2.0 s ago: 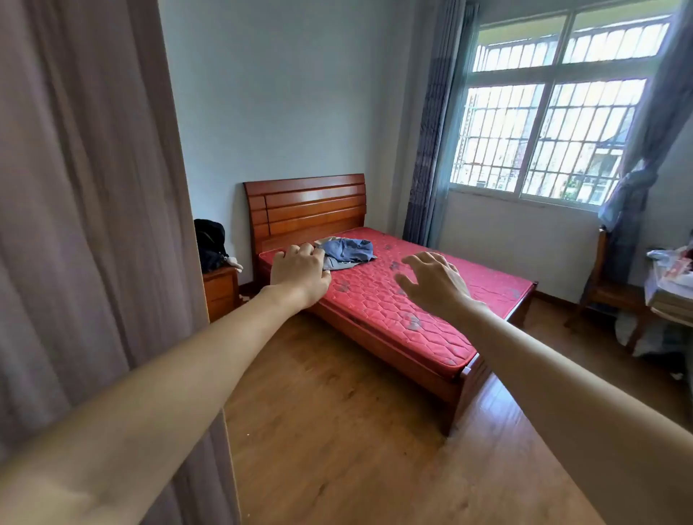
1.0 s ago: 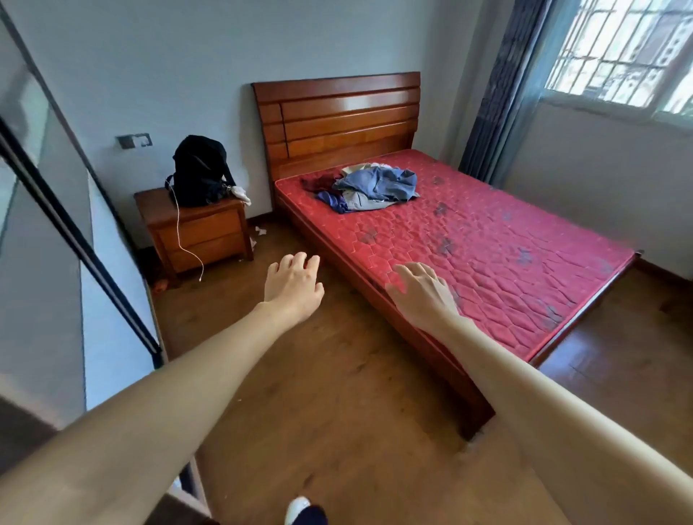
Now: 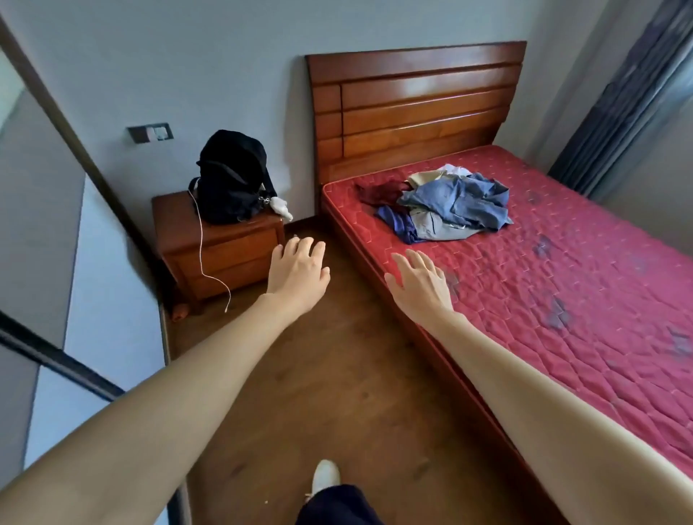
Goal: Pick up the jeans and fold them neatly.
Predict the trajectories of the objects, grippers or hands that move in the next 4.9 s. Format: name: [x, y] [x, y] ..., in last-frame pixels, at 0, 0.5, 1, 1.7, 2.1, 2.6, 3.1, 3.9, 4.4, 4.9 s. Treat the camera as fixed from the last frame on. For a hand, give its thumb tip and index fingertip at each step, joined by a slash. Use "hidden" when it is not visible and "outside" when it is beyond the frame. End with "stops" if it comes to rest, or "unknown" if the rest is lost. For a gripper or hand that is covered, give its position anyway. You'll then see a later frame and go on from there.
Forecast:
blue denim jeans: [459, 201] [459, 201] [459, 201] [459, 201] [459, 201] [459, 201] [453, 200] [509, 94] [490, 100] [496, 116]
left hand: [324, 265]/[319, 240] [312, 187]/[310, 172] [348, 152]/[351, 142] [407, 144]/[410, 139] [410, 160]/[415, 154] [395, 205]/[405, 196] [408, 184]/[409, 187] [499, 1]/outside outside [480, 32]/[490, 27]
right hand: [388, 271]/[394, 250] [356, 195]/[363, 183] [381, 169]/[391, 164] [437, 154]/[446, 152] [435, 168]/[446, 164] [409, 206]/[413, 197] [419, 195]/[419, 192] [524, 5]/[523, 3] [489, 4]/outside outside/[515, 1]

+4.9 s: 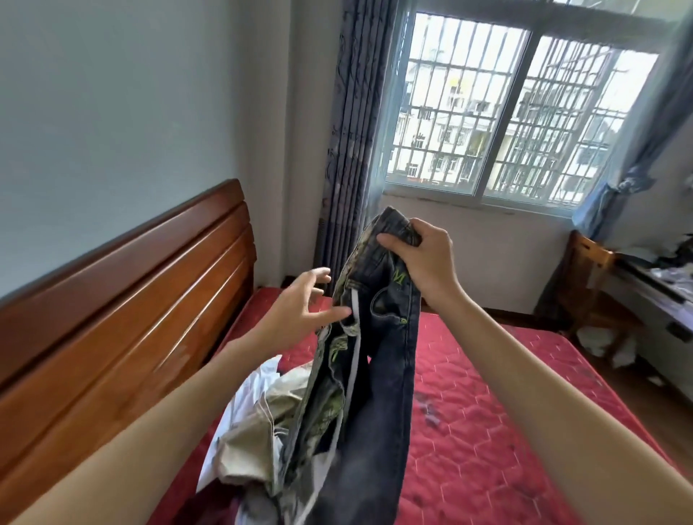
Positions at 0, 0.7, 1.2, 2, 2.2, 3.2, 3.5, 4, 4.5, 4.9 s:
blue denim jeans: [368, 363] [373, 360] [380, 351] [329, 400] [323, 392] [465, 327] [632, 425] outside outside outside
left hand: [352, 312]/[329, 272] [298, 366]/[294, 356] [284, 298]/[282, 297] [342, 295]/[340, 303] [311, 306]/[317, 301] [392, 377]/[387, 357] [515, 473]/[520, 508] outside outside outside
right hand: [376, 236]/[386, 239] [407, 224]/[415, 225] [452, 265]/[458, 277] [340, 339]/[334, 292] [342, 325]/[333, 292] [534, 215]/[549, 206] outside outside outside outside

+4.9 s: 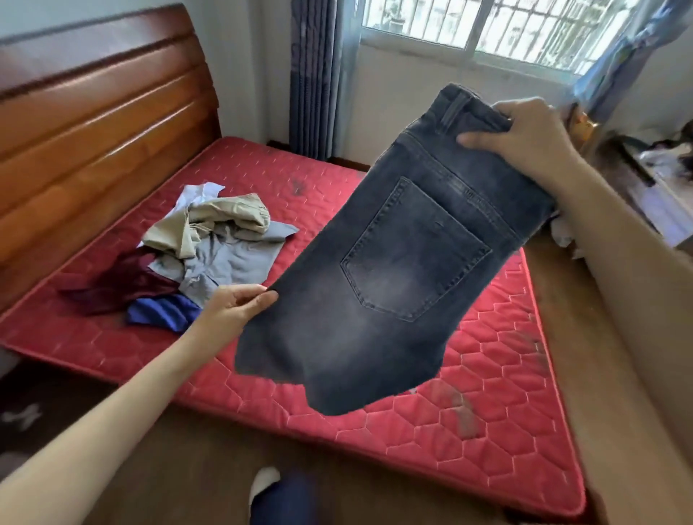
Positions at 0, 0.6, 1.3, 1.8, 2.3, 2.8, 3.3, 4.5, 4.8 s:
blue denim jeans: [384, 276] [336, 310] [327, 257] [330, 273] [330, 273] [326, 272] [323, 283] [330, 279] [330, 279]
left hand: [278, 296]/[284, 306] [299, 332]/[300, 332] [309, 253]/[310, 253] [320, 277]/[315, 269] [334, 283]/[324, 272] [325, 279]/[325, 279] [324, 310]/[330, 302] [325, 273]/[321, 263] [325, 274]/[321, 263]
right hand: [457, 136]/[486, 143] [368, 251]/[380, 252] [352, 197]/[361, 191] [353, 258]/[357, 251] [368, 278]/[369, 276] [354, 274]/[354, 275] [361, 271]/[365, 265] [321, 253]/[318, 245] [347, 233]/[349, 224]

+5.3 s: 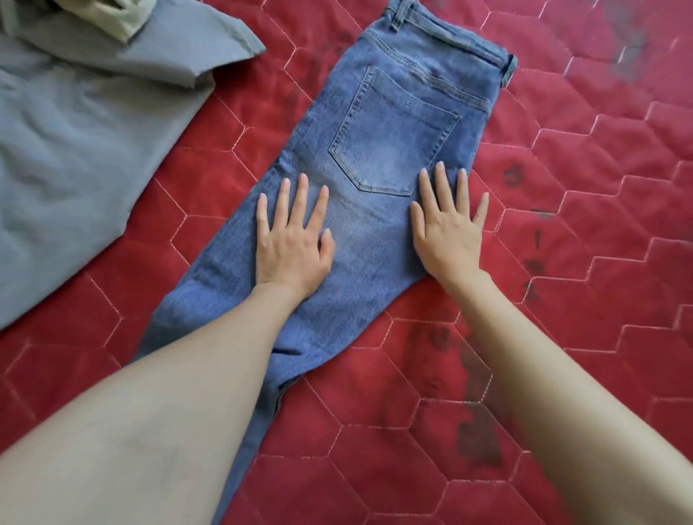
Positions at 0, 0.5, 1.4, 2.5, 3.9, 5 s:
blue denim jeans: [336, 249] [336, 249] [336, 249] [292, 296] [316, 290] [316, 290]
left hand: [324, 233]/[318, 191] [312, 385]/[303, 341] outside/[82, 508] outside outside [205, 395]/[214, 341]
right hand: [417, 207]/[428, 176] [363, 280]/[373, 243] outside outside outside [239, 415]/[269, 378]

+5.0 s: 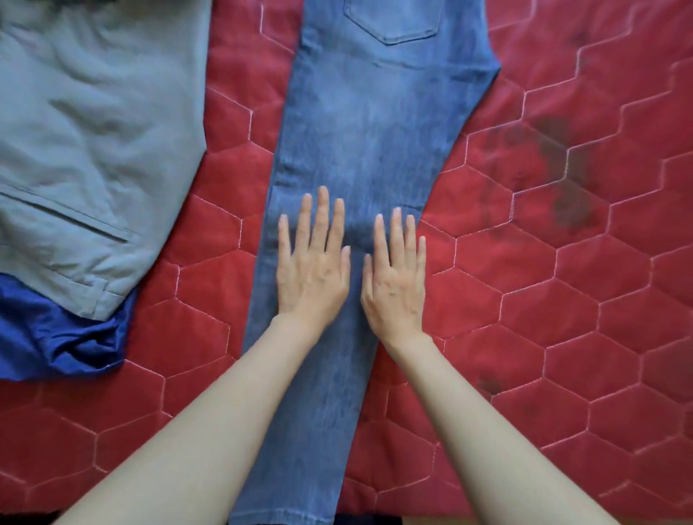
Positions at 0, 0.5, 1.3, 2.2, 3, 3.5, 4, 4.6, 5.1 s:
blue denim jeans: [352, 200] [352, 200] [352, 200] [352, 200] [352, 200] [352, 200] [352, 200] [354, 192] [377, 105]
left hand: [342, 248]/[330, 203] [315, 194]/[302, 154] outside outside [290, 320]/[294, 280] [241, 464]/[264, 424] [238, 484]/[253, 466] [242, 484]/[253, 473] [290, 107]/[286, 77]
right hand: [374, 257]/[384, 220] [404, 203]/[426, 172] outside outside [339, 293]/[345, 257] [295, 469]/[307, 424] [311, 499]/[304, 474] [336, 511]/[323, 494] [409, 123]/[440, 78]

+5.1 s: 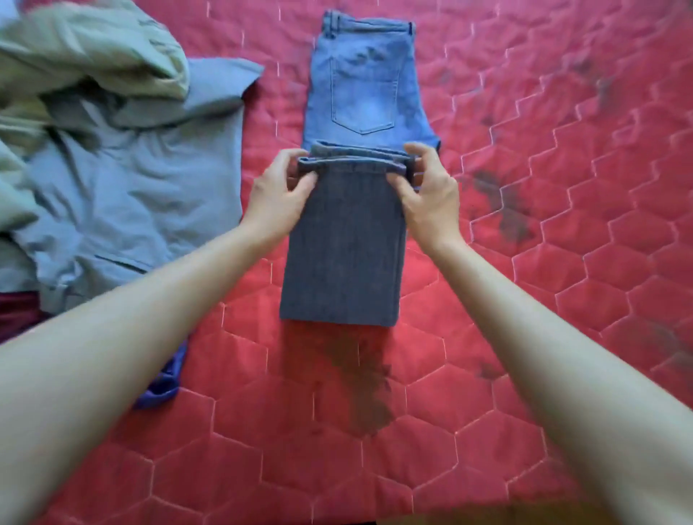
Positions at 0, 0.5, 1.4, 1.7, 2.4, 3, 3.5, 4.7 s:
left hand: [315, 174]/[310, 158] [301, 273]/[293, 254] [334, 178]/[329, 178] [333, 182]/[317, 174] [308, 190]/[301, 186] [299, 183]/[295, 187] [310, 173]/[305, 172] [348, 250]/[347, 224]
right hand: [390, 175]/[404, 149] [373, 267]/[387, 250] [394, 202]/[396, 208] [387, 203]/[400, 206] [372, 200]/[380, 201] [371, 191]/[375, 196] [365, 188]/[371, 193] [381, 192]/[385, 198]

